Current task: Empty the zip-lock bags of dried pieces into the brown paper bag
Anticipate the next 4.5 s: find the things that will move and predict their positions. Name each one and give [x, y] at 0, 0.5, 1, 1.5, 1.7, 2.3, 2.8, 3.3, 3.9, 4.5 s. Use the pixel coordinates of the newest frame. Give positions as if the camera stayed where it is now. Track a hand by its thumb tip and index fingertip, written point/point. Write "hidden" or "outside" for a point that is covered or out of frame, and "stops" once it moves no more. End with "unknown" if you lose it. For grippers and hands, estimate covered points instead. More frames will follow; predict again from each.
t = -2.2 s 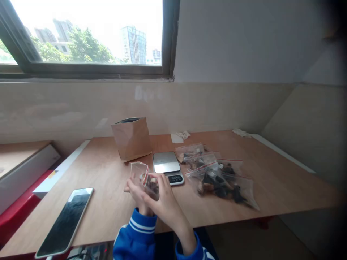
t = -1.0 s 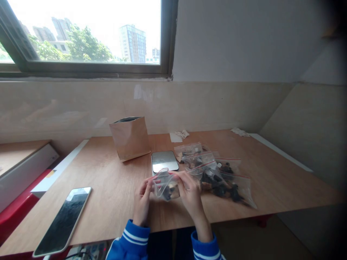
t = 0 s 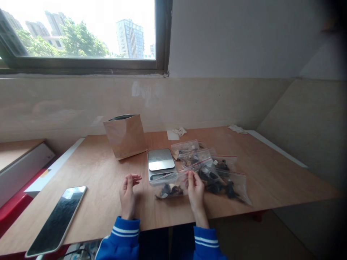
clear zip-lock bag: [169, 188] [163, 187] [163, 187] [163, 186] [162, 186] [161, 186] [161, 186] [160, 187] [159, 188] [159, 190]
left hand: [131, 177]/[138, 177] [144, 180]/[147, 178] [145, 183]/[144, 182] [146, 182]/[146, 180] [145, 182]/[145, 181] [145, 183]/[144, 181] [145, 183]/[145, 182] [148, 184]/[147, 182] [149, 185]/[149, 182] [151, 187]/[152, 187]
right hand: [191, 173]/[186, 176] [183, 175]/[177, 172] [183, 176]/[181, 174] [184, 175]/[180, 173] [184, 175]/[181, 173] [179, 177]/[178, 175] [179, 177]/[179, 176] [174, 178]/[173, 177] [174, 181]/[171, 178] [173, 180]/[171, 181]

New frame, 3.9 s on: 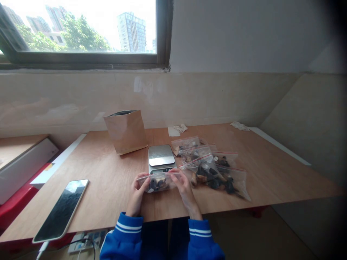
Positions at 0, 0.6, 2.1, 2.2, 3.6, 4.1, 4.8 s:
clear zip-lock bag: [158, 182] [158, 184] [157, 184] [157, 185] [157, 186] [159, 187] [201, 178]
left hand: [148, 179]/[148, 176] [150, 181]/[152, 181] [151, 180]/[151, 178] [153, 181]/[153, 178] [156, 182]/[156, 180] [147, 177]/[155, 178] [149, 177]/[154, 180]
right hand: [172, 175]/[170, 172] [172, 175]/[170, 175] [164, 179]/[163, 178] [163, 180]/[162, 179] [159, 179]/[158, 181] [164, 177]/[160, 177] [204, 173]/[202, 163]

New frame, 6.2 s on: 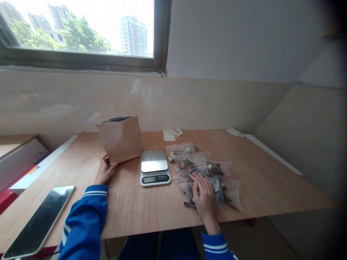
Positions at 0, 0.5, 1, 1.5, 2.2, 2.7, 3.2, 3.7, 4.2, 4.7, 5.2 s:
clear zip-lock bag: [197, 187] [197, 187] [197, 187] [196, 189] [130, 187] [135, 198] [140, 192] [137, 188] [143, 183] [142, 176] [135, 173]
left hand: [117, 163]/[109, 154] [117, 169]/[104, 160] [118, 174]/[108, 163] [113, 174]/[105, 167] [132, 185]/[141, 181] [137, 191]/[137, 201] [118, 187]/[121, 200] [134, 187]/[147, 181] [130, 177]/[136, 167] [133, 169]/[138, 163] [126, 169]/[130, 165]
right hand: [195, 184]/[190, 176] [197, 185]/[193, 176] [198, 185]/[195, 179] [197, 183]/[196, 183] [133, 187]/[129, 182] [137, 194]/[137, 202] [160, 183]/[162, 193] [150, 190]/[148, 197] [144, 182]/[139, 172] [134, 183]/[133, 169] [127, 186]/[123, 180]

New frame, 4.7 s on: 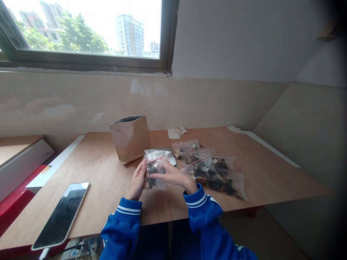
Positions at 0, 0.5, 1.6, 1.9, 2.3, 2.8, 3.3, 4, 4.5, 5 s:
clear zip-lock bag: [156, 170] [146, 169] [141, 170] [140, 170] [141, 170] [140, 170] [140, 170] [141, 170] [142, 171] [143, 173]
handful of dark dried pieces: hidden [145, 173] [144, 130] [127, 120] [126, 124] hidden hidden hidden hidden hidden
handful of brown and tan dried pieces: hidden hidden [139, 182] [138, 182] [139, 183] [138, 182] [138, 183] [139, 183] [139, 180] [143, 174]
left hand: [146, 164]/[149, 158] [138, 165]/[141, 161] [132, 167]/[138, 161] [131, 169]/[137, 163] [132, 169]/[139, 165] [131, 170]/[141, 166] [131, 171]/[137, 164] [131, 168]/[134, 160] [131, 168]/[138, 162] [133, 168]/[142, 163]
right hand: [150, 176]/[147, 164] [142, 180]/[138, 174] [141, 129]/[139, 128] [129, 118]/[124, 118] [128, 122]/[125, 123] [125, 125]/[127, 119] [123, 132]/[129, 135] [144, 181]/[135, 175] [142, 190]/[133, 177] [141, 185]/[139, 174]

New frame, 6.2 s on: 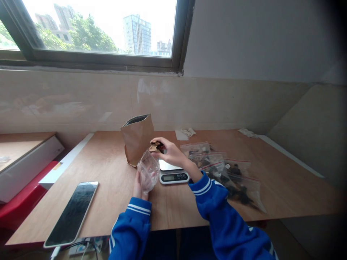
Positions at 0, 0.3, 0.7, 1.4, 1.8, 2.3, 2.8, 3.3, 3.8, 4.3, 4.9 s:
handful of brown and tan dried pieces: [157, 147] [140, 113] [140, 117] [136, 119] [135, 122] [133, 123] hidden hidden hidden hidden hidden
left hand: [140, 169]/[144, 162] [141, 169]/[145, 163] [142, 169]/[147, 164] [141, 169]/[144, 163] [142, 169]/[144, 163] [141, 169]/[144, 163] [141, 169]/[144, 163] [139, 170]/[143, 162] [139, 170]/[143, 165] [136, 172]/[138, 167] [136, 172]/[139, 168]
right hand: [153, 154]/[151, 142] [139, 118]/[136, 108] [138, 121]/[136, 111] [134, 124]/[132, 115] [134, 128]/[133, 121] [133, 128]/[133, 124] [137, 128]/[135, 125] [155, 176]/[152, 176] unknown

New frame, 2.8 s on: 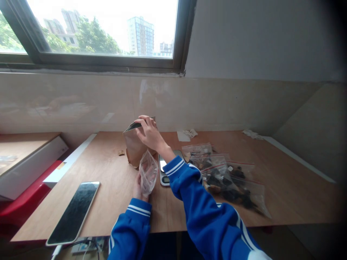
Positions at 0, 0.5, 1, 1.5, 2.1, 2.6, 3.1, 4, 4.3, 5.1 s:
clear zip-lock bag: [148, 172] [150, 173] [150, 175] [147, 174] [148, 174] [150, 175] [153, 176] [152, 181] stops
left hand: [142, 170]/[145, 164] [139, 171]/[144, 163] [140, 171]/[144, 165] [137, 173]/[139, 167] [137, 172]/[140, 169] unknown
right hand: [138, 129]/[136, 126] [155, 177]/[152, 177] unknown

